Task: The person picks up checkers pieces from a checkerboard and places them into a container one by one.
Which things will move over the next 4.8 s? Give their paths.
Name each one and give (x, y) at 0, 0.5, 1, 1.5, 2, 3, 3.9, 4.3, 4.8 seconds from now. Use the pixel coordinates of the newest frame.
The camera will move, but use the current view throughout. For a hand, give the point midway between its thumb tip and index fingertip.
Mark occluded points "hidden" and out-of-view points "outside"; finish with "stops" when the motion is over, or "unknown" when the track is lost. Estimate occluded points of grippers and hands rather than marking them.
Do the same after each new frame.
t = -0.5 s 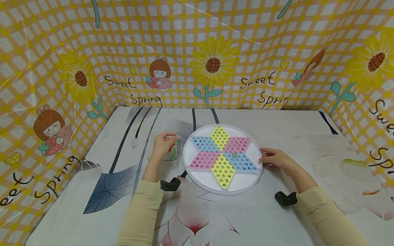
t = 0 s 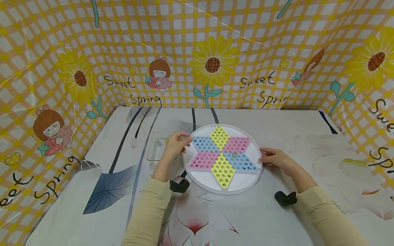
green glass marble: (234, 156) (234, 156) (234, 156) (234, 156) (234, 156) (234, 155) (233, 152) (229, 147) (221, 143)
left hand: (202, 137) (220, 139) (233, 144) (241, 150) (244, 153) (245, 155) (244, 152) (241, 148) (233, 143)

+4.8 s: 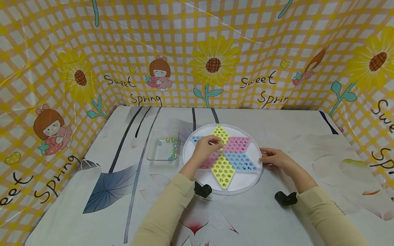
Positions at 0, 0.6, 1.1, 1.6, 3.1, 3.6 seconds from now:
green glass marble: (221, 143) (212, 139) (203, 137) (191, 133) (162, 134) hidden
left hand: (233, 143) (223, 139) (214, 137) (202, 133) (174, 134) unknown

